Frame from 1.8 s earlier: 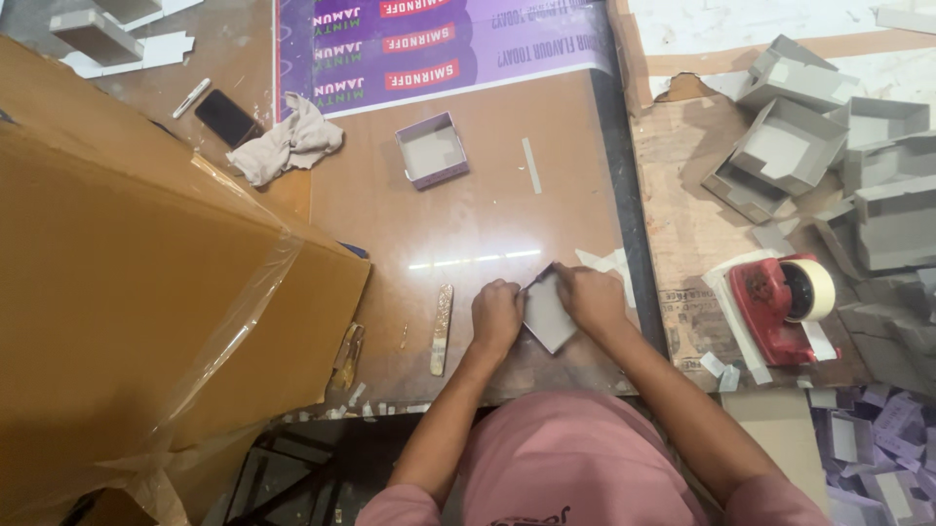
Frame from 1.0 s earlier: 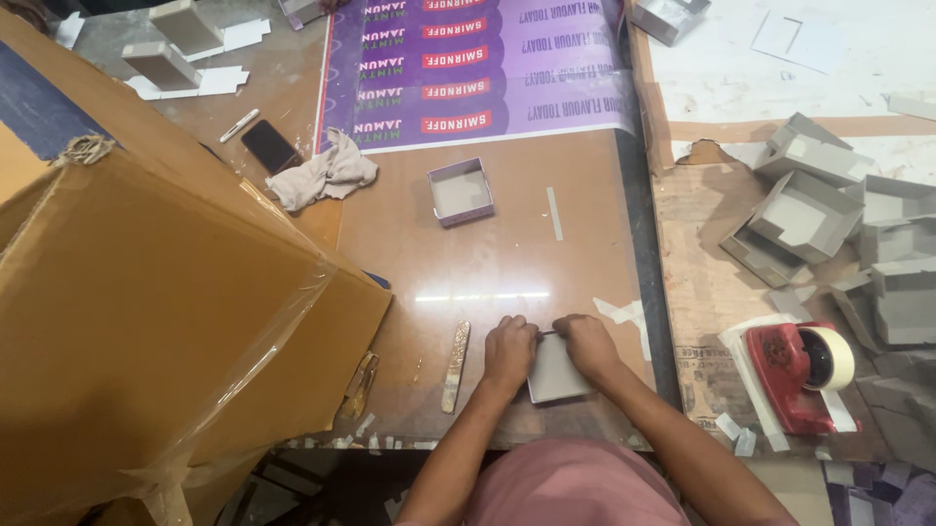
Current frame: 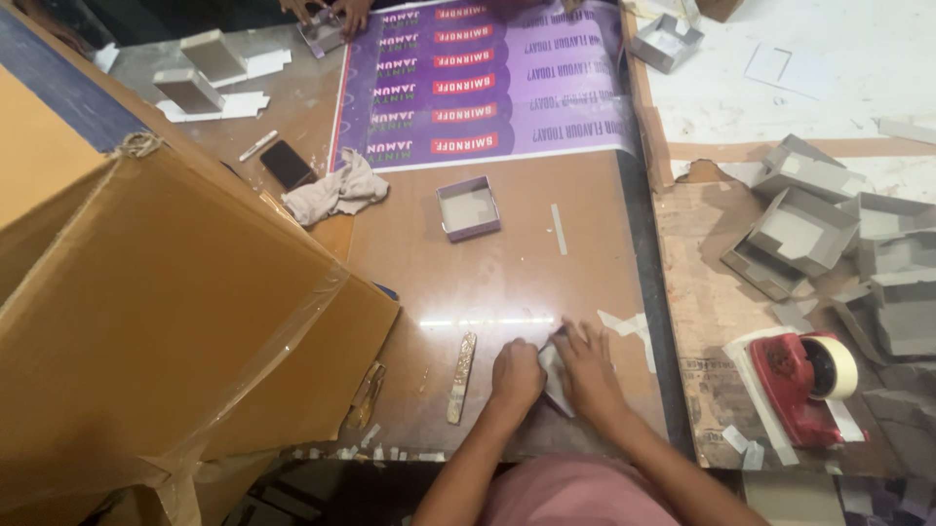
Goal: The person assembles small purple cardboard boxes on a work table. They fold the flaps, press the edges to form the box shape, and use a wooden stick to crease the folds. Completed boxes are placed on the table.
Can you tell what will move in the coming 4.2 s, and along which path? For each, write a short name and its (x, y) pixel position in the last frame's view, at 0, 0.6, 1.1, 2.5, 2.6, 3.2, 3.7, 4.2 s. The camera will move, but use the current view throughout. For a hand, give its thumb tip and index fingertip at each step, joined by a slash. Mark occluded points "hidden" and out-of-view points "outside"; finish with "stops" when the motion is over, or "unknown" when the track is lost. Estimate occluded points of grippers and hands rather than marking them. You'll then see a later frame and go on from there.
small purple cardboard box: (557, 373) (586, 342) (592, 354) (553, 360) (550, 360) (568, 377) (562, 369) (551, 365)
flat wooden stick: (461, 377) (461, 377) (474, 371) (564, 392) (549, 381) (516, 337) (499, 385) (554, 372)
left hand: (536, 360)/(534, 358) (531, 342)/(515, 329) (487, 360)/(475, 331) (568, 395)/(586, 365) (551, 384)/(567, 355) (533, 342)/(543, 331) (520, 394)/(534, 378) (581, 394)/(587, 380)
right hand: (564, 363)/(556, 337) (585, 383)/(580, 369) (600, 384)/(592, 374) (576, 394)/(570, 395) (573, 394)/(566, 392) (582, 402)/(614, 346) (573, 418)/(606, 350) (565, 417)/(608, 343)

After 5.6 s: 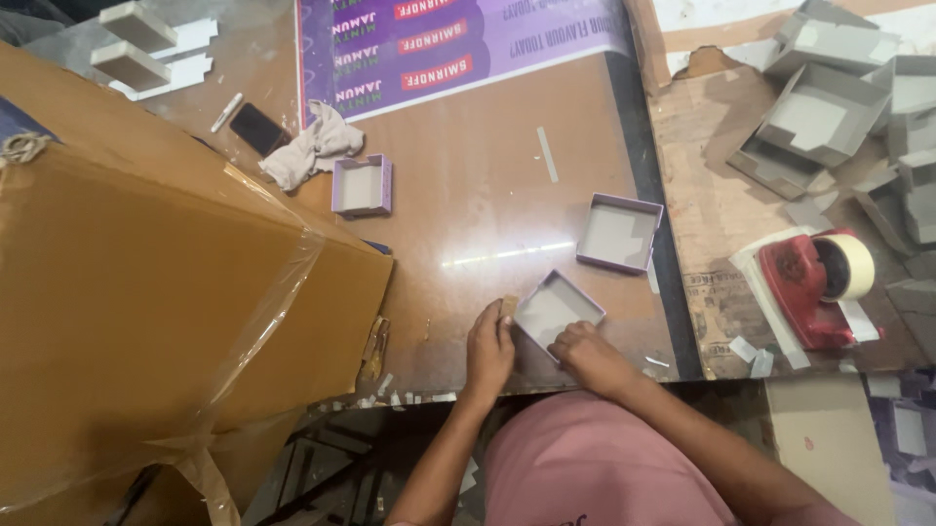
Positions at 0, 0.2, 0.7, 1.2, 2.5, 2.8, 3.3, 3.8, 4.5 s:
small purple cardboard box: (559, 314) (561, 308) (564, 306) (565, 310) (578, 290) (579, 280) (612, 275) (623, 274) (633, 286)
flat wooden stick: (500, 324) (492, 317) (546, 312) (488, 276) (476, 287) stops
left hand: (504, 318)/(499, 300) (495, 314)/(494, 291) (554, 319)/(571, 295) (491, 271)/(490, 248) (583, 324)/(547, 278) (585, 322)/(544, 268) (594, 330)/(553, 273) (589, 332)/(569, 278) (630, 332)/(607, 275)
right hand: (559, 368)/(547, 350) (560, 356)/(554, 345) (581, 343)/(572, 333) (612, 302)/(588, 297) (630, 294)/(604, 283) (632, 285)/(604, 270) (699, 287)/(653, 255) (715, 315)/(663, 284) (729, 324)/(679, 289)

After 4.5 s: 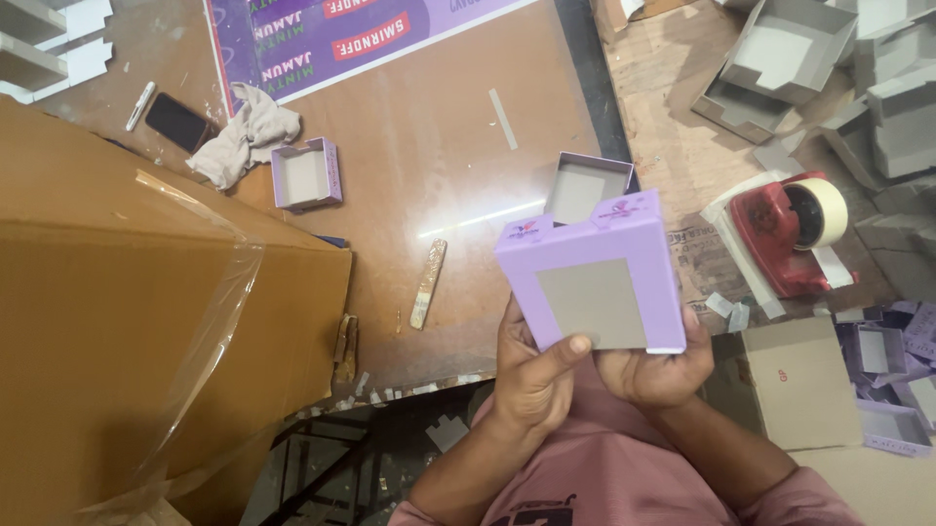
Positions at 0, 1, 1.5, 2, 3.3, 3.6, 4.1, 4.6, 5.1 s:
flat wooden stick: (429, 282) (429, 282) (429, 282) (429, 282) (417, 279) (422, 283) (465, 305) (539, 343) (498, 314)
small purple cardboard box: (589, 184) (589, 184) (589, 184) (589, 184) (589, 184) (589, 184) (519, 296) (526, 305) (521, 299)
left hand: (589, 336)/(562, 269) (563, 306)/(541, 266) (582, 330)/(535, 273) (599, 346)/(548, 281) (428, 296)/(408, 284) (433, 292)/(425, 285) (476, 309)/(470, 279) (528, 354)/(547, 330) (493, 324)/(500, 299)
right hand: (693, 307)/(640, 274) (659, 309)/(648, 254) (642, 308)/(658, 282) (685, 286)/(664, 280) (932, 462)/outside (673, 303)/(687, 285) (542, 307)/(543, 304) (556, 328)/(550, 318) (561, 327)/(556, 315)

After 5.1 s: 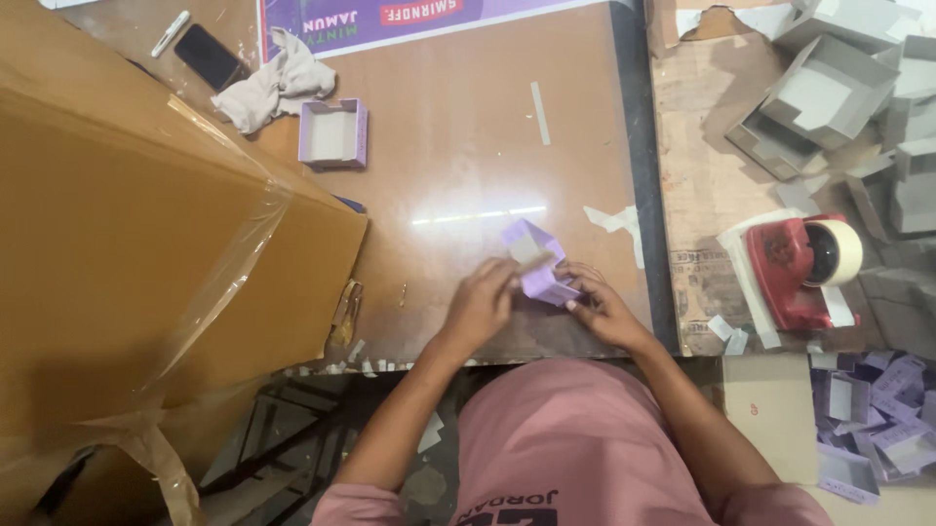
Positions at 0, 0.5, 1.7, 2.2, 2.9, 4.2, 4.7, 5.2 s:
flat wooden stick: (521, 270) (557, 276) (527, 228) (542, 267) (539, 259) (525, 240) (541, 229) (553, 267)
small purple cardboard box: (541, 263) (561, 258) (554, 255) (559, 264) (548, 254) (534, 243) (555, 257) (544, 251)
left hand: (507, 285)/(520, 261) (566, 286)/(581, 255) (525, 241)/(532, 206) (537, 272)/(553, 241) (538, 276)/(557, 246) (514, 259)/(528, 230) (530, 246)/(546, 213) (551, 268)/(572, 242)
right hand: (567, 305)/(564, 292) (571, 291)/(564, 275) (567, 280)/(564, 281) (565, 285)/(560, 278) (567, 285)/(560, 274) (567, 287)/(559, 272) (571, 287)/(563, 276) (557, 284)/(551, 281)

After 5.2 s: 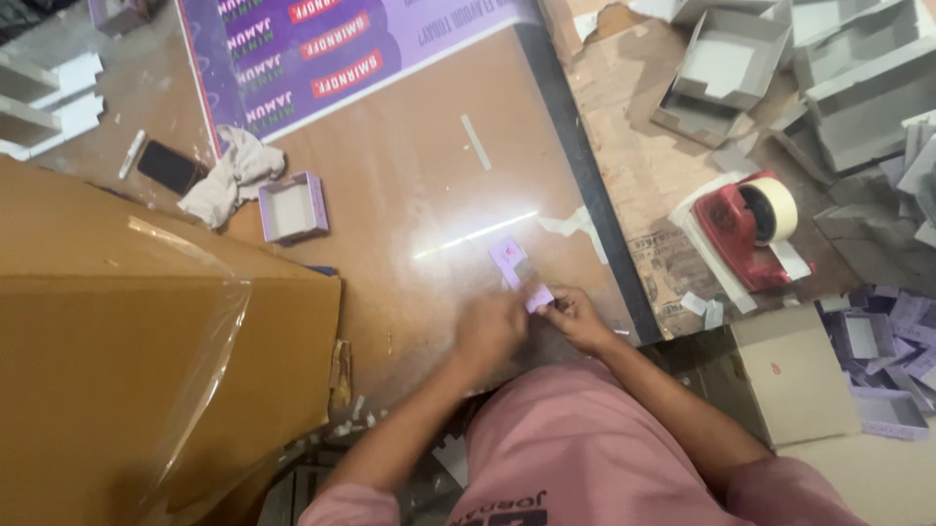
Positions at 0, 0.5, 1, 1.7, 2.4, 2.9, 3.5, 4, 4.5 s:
flat wooden stick: (516, 300) (492, 282) (499, 283) (465, 260) (497, 288) (529, 299) (512, 271) (447, 269) (461, 283)
small purple cardboard box: (521, 276) (521, 270) (519, 278) (511, 275) (513, 285) (531, 292) (543, 284) (523, 287) (522, 289)
left hand: (516, 300)/(530, 271) (490, 288)/(490, 261) (498, 297)/(510, 261) (463, 273)/(464, 243) (499, 293)/(497, 265) (532, 302)/(533, 275) (509, 286)/(514, 257) (446, 273)/(441, 254) (460, 290)/(459, 283)
right hand: (534, 309)/(528, 308) (544, 315)/(532, 301) (539, 312)/(529, 307) (541, 305)/(529, 304) (541, 321)/(532, 317) (542, 322)/(535, 310) (557, 314)/(546, 307) (561, 292)/(546, 294) (540, 312)/(573, 258)

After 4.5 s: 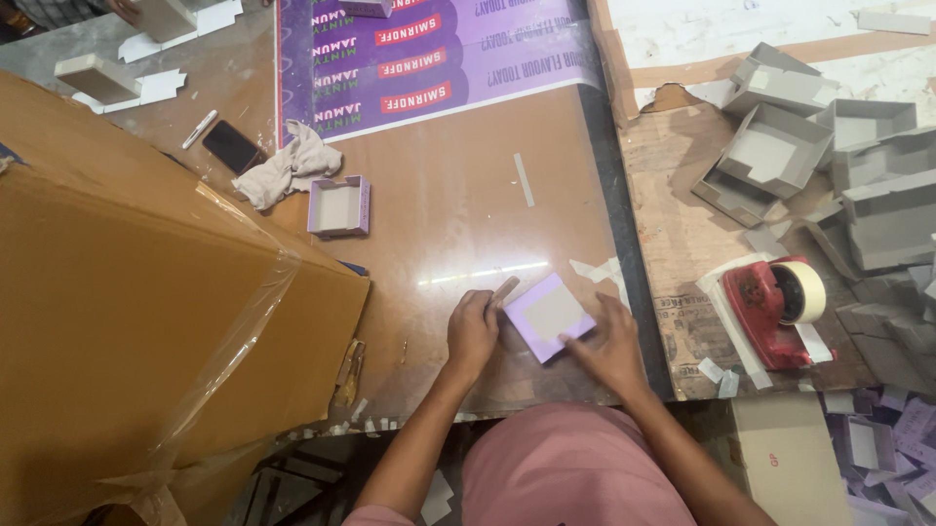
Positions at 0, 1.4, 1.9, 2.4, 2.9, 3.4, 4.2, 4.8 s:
flat wooden stick: (494, 298) (494, 330) (501, 339) (525, 348) (533, 323) (543, 313) (514, 350) (473, 381)
left hand: (492, 304)/(492, 299) (501, 334)/(513, 317) (509, 344)/(513, 319) (531, 359)/(537, 339) (556, 341)/(569, 331) (566, 328)/(575, 319) (539, 374)/(549, 369) (489, 381)/(494, 362)
right hand: (563, 341)/(602, 296) (541, 362)/(580, 306) (540, 362)/(579, 305) (538, 360)/(588, 300) (551, 376)/(585, 299) (553, 373)/(590, 296) (551, 374)/(596, 295) (550, 375)/(580, 302)

